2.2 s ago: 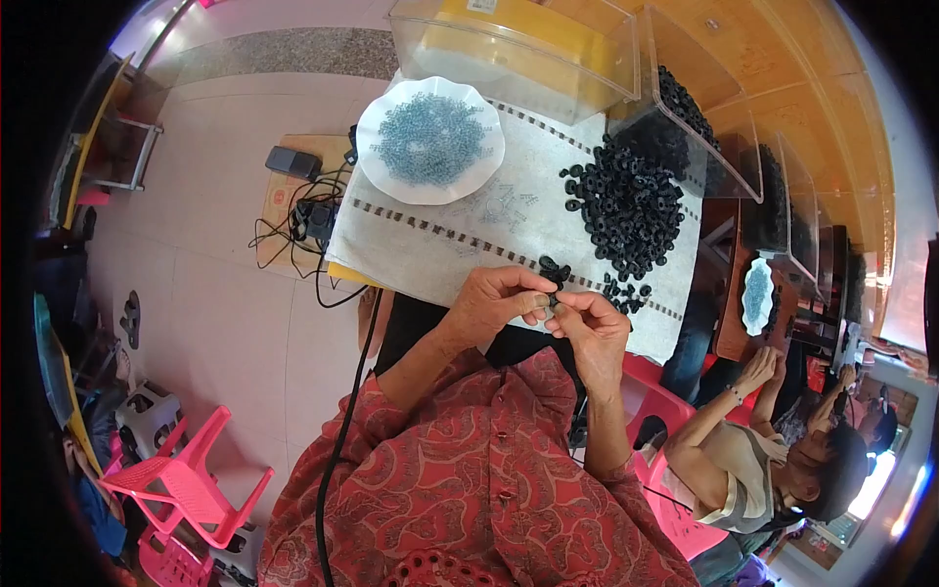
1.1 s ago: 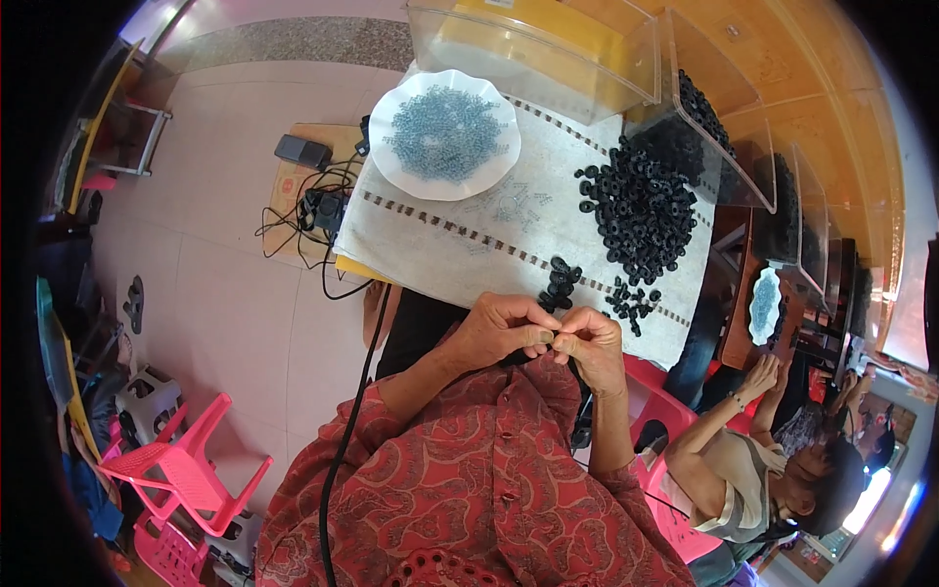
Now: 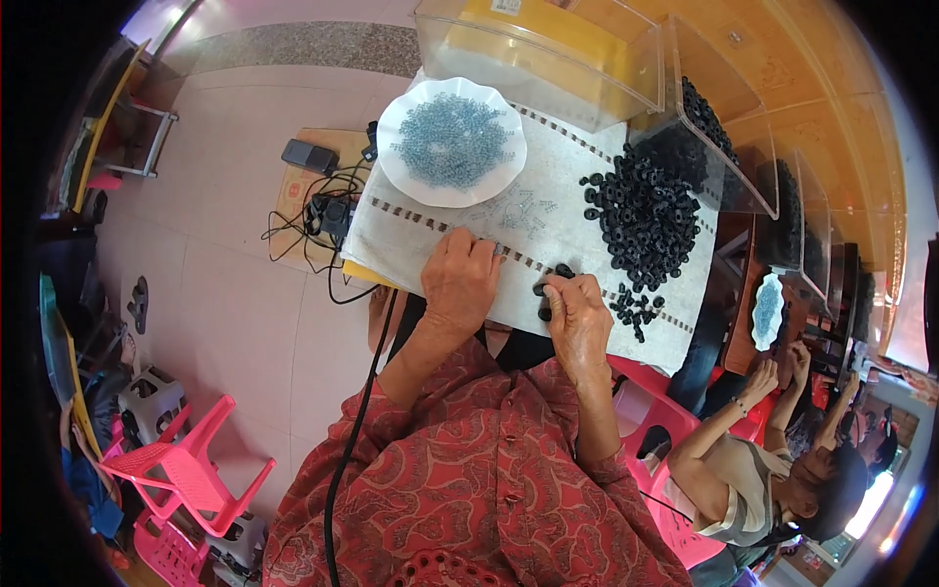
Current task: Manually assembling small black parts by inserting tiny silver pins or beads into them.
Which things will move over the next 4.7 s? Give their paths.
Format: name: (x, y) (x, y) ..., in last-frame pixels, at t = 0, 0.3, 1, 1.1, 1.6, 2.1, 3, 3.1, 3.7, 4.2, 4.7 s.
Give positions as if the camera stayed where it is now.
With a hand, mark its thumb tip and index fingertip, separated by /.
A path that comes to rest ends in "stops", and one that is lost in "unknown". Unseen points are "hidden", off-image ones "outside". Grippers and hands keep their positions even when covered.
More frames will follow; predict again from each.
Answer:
tiny silver spring: hidden hidden (518, 262) (522, 265) (539, 277) (547, 273) (561, 267) (572, 267) (598, 283) (614, 300) (603, 297)
left hand: (494, 259)/(488, 250) (492, 258)/(489, 250) (507, 268)/(505, 259) (513, 270)/(511, 260) (530, 276)/(529, 268) (538, 279)/(535, 271) (544, 273)/(536, 268) (552, 278)/(545, 271) (544, 251)/(548, 243) (573, 239)/(575, 230) (586, 224)/(582, 214)
right hand: (553, 289)/(554, 283) (559, 285)/(559, 276) (534, 272)/(531, 266) (534, 270)/(529, 270) (549, 275)/(538, 277) (551, 277)/(542, 283) (571, 273)/(571, 271) (580, 272)/(581, 270) (601, 290)/(599, 288) (618, 306)/(614, 307) (604, 305)/(602, 308)

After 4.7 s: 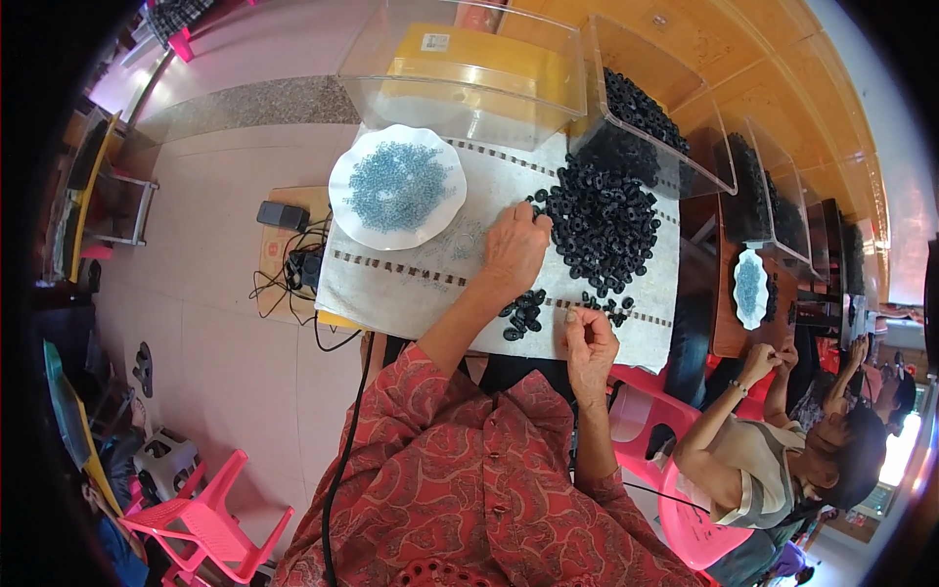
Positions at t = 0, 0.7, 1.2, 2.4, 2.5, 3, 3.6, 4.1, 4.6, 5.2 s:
tiny silver spring: (569, 308) (572, 306) (562, 307) (544, 329) (540, 331) hidden hidden hidden hidden hidden
black oval plastic shell: (538, 216) (551, 286) (546, 294) (541, 323) (539, 328) (519, 320) (528, 310) (530, 309) (534, 312) (534, 318)
small black plastic insert: hidden hidden hidden hidden hidden hidden (596, 300) (546, 311) (543, 316) (538, 320)
left hand: (541, 240)/(536, 232) (543, 295)/(558, 281) (534, 293)/(549, 281) (530, 322)/(532, 315) (527, 326)/(530, 319) (508, 319)/(520, 308) (515, 312)/(528, 299) (513, 307)/(526, 294) (518, 309)/(529, 297) (520, 311)/(530, 302)
right hand: (571, 316)/(570, 320) (579, 313)/(575, 310) (573, 316)/(570, 310) (551, 330)/(554, 327) (546, 337)/(550, 334) (585, 303)/(590, 297) (590, 299)/(600, 294) (549, 318)/(552, 308) (547, 320)/(547, 310) (546, 325)/(543, 314)

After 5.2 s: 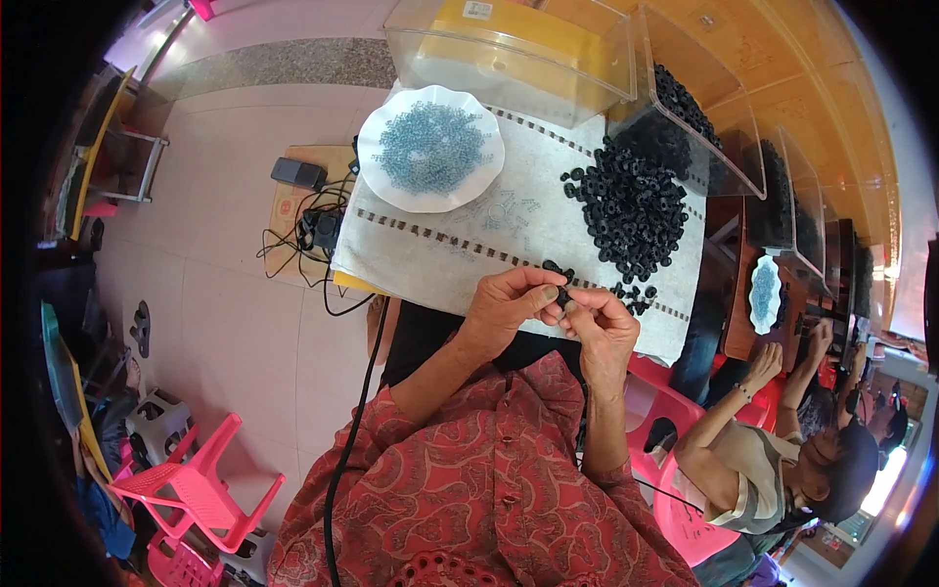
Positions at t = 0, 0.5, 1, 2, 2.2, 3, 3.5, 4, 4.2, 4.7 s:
black oval plastic shell: (562, 296) (563, 301) (550, 322) (552, 302) (552, 302) (549, 304) (545, 310) (551, 318) (549, 309) (555, 299)
left hand: (549, 289)/(559, 280) (551, 297)/(559, 287) (541, 311)/(550, 304) (541, 295)/(551, 288) (540, 295)/(550, 288) (540, 302)/(547, 294) (536, 303)/(545, 295) (541, 315)/(552, 310) (540, 307)/(550, 301) (550, 287)/(549, 280)
right hand: (573, 305)/(572, 294) (568, 306)/(568, 297) (557, 325)/(558, 317) (562, 312)/(558, 300) (561, 311)/(558, 300) (558, 306)/(554, 301) (555, 316)/(552, 308) (553, 320)/(558, 322) (555, 315)/(555, 313) (559, 303)/(562, 295)

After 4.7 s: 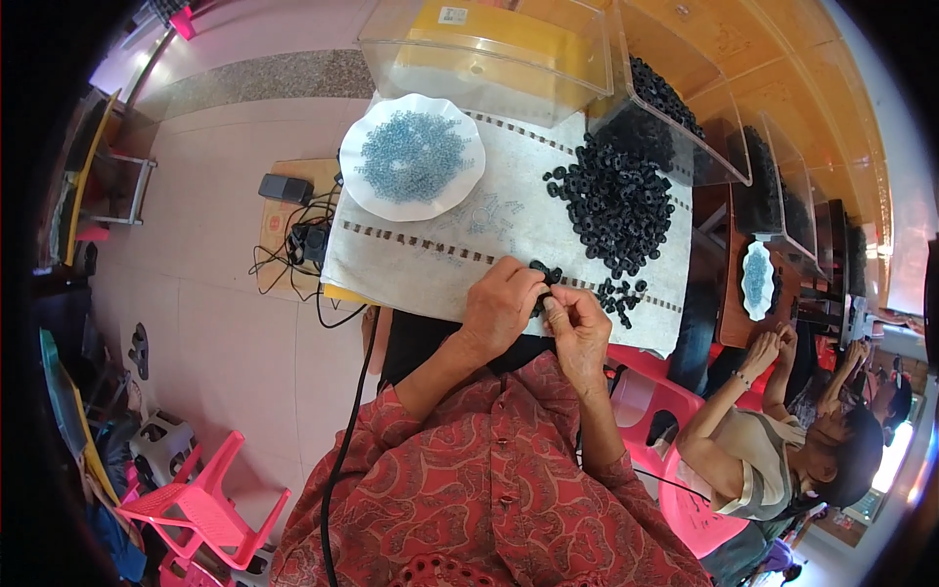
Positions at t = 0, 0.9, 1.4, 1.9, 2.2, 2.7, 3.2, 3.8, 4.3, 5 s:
tiny silver spring: hidden hidden hidden (517, 255) (524, 260) (551, 273) (549, 287) (520, 318) hidden hidden
black oval plastic shell: hidden hidden hidden (592, 253) (593, 252) (568, 282) (555, 291) (527, 321) (545, 309) (558, 297)
left hand: (539, 287)/(537, 280) (512, 252)/(502, 251) (512, 256)/(503, 254) (509, 258)/(508, 251) (515, 263)/(516, 255) (537, 277)/(545, 272) (537, 286)/(543, 279) (515, 315)/(521, 313) (533, 303)/(538, 300) (549, 293)/(553, 295)
right hand: (549, 302)/(552, 294) (618, 292)/(622, 288) (605, 281)/(613, 282) (588, 255)/(600, 251) (591, 256)/(601, 250) (568, 294)/(573, 271) (554, 304)/(559, 282) (527, 333)/(531, 314) (544, 323)/(551, 302) (558, 305)/(563, 288)

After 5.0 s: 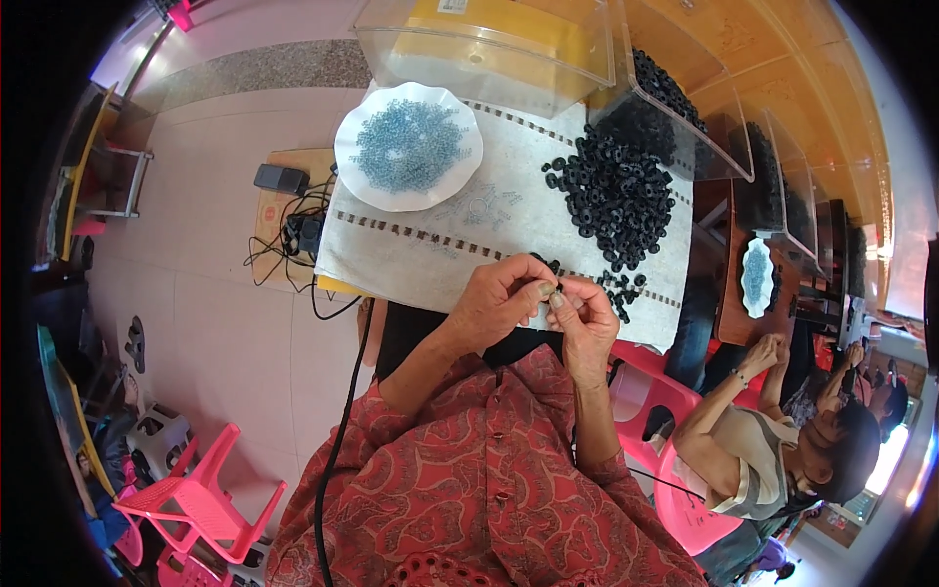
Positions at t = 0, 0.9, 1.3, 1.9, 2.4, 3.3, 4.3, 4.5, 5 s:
black oval plastic shell: (556, 291) (544, 299) (540, 313) (549, 296) (548, 293) (545, 283) (546, 285) (548, 288) (545, 294)
small black plastic insert: hidden hidden hidden hidden hidden (609, 272) (557, 287) (555, 291) hidden
right hand: (556, 298)/(560, 282) (547, 304)/(553, 290) (537, 316)/(546, 304) (605, 295)/(607, 290) (610, 278)/(615, 277) (605, 273)/(607, 266) (562, 294)/(561, 280) (561, 294)/(560, 283) (555, 298)/(553, 289)

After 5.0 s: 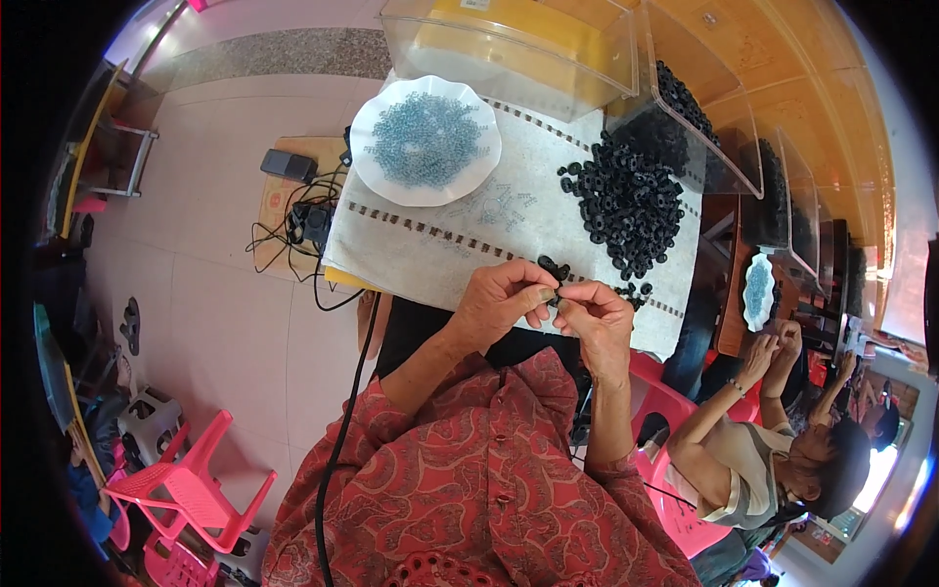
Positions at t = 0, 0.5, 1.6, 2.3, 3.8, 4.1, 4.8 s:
black oval plastic shell: (555, 298) (549, 311) (545, 360) hidden hidden hidden hidden
bunch of assembled black parts: (553, 270) (553, 270) (553, 270) (522, 313) (553, 21) (560, 36) (594, 62)
left hand: (545, 290)/(554, 286) (542, 300)/(549, 297) (540, 352)/(548, 355) (504, 295)/(529, 299) outside/(566, 3) outside (607, 278)/(606, 277)
right hand: (563, 303)/(562, 294) (558, 311)/(557, 302) (576, 302)/(576, 296) (514, 310)/(522, 298) outside unknown

